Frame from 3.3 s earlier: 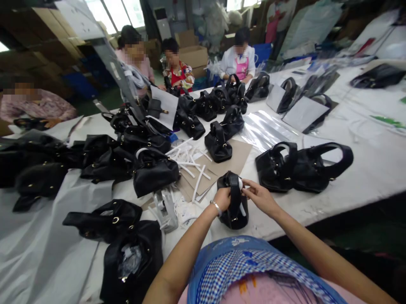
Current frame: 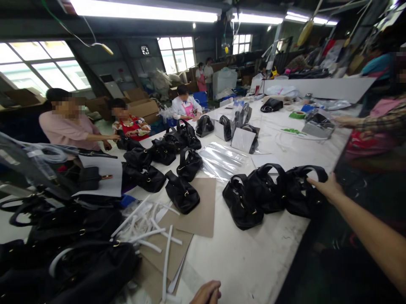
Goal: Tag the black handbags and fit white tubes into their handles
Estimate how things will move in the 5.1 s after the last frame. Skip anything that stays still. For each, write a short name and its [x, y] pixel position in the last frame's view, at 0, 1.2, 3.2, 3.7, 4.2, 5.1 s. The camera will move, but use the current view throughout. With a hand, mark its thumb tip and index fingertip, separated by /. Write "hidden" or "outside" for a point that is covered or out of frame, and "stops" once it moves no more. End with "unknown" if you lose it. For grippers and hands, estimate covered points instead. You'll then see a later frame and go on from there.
black handbag: [182, 193] [197, 206] hidden hidden [247, 227] [247, 227]
black handbag: hidden [183, 138] [183, 138] [174, 143] [154, 164] outside

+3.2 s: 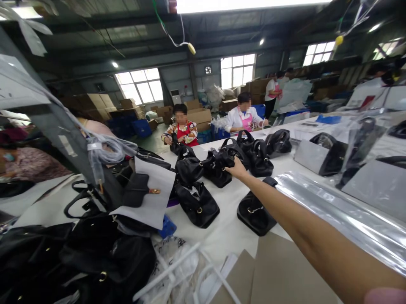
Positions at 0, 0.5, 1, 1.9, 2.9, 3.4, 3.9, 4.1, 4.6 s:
black handbag: [255, 158] [243, 162] [268, 241] hidden hidden hidden hidden hidden hidden
right hand: [225, 167]/[231, 155] [236, 144]/[238, 146] unknown

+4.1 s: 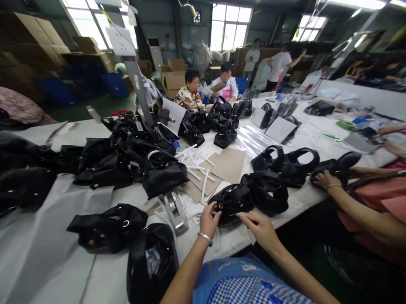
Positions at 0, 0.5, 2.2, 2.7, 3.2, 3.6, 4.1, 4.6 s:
white hang tag with string: [251, 234] hidden hidden hidden [226, 237] [225, 230] [226, 242] [225, 226]
right hand: [242, 216]/[236, 215] [237, 209]/[232, 206] unknown

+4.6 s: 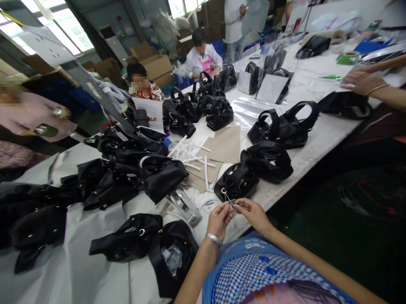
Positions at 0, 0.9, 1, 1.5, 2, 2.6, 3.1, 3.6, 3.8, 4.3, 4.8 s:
white hang tag with string: [233, 208] [230, 209] [230, 209] [231, 210] [225, 207] [220, 211] [220, 205] [250, 185] [241, 180] [243, 183] [241, 184]
left hand: [229, 205]/[229, 204] [230, 203]/[228, 203] [230, 203]/[228, 203] [230, 204]/[229, 203] [223, 207]/[219, 198] [220, 224]/[221, 224] [221, 204]/[219, 201] [247, 191]/[246, 192] [239, 187]/[241, 191] [243, 188]/[241, 195] [247, 192]/[247, 189]
right hand: [236, 206]/[235, 204] [234, 207]/[234, 205] [234, 207]/[234, 205] [234, 206]/[233, 204] [233, 208]/[232, 207] [246, 212]/[244, 211] [247, 190]/[240, 178] [258, 192]/[248, 185] [259, 193]/[251, 191] [258, 195]/[244, 184] [254, 193]/[238, 187]

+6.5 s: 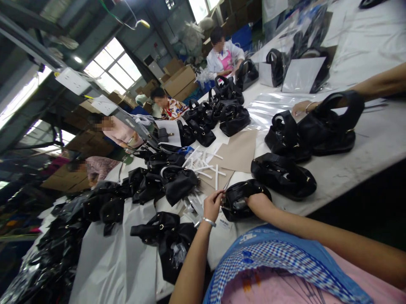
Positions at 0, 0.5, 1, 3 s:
left hand: [222, 195]/[225, 192] [240, 201]/[242, 200] stops
right hand: [251, 201]/[249, 203] [245, 199]/[243, 197] [252, 196]/[248, 198] [253, 206]/[244, 201]

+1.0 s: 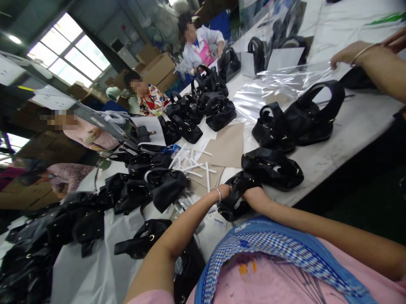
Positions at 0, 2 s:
right hand: [246, 194]/[241, 195] [248, 203]/[238, 200]

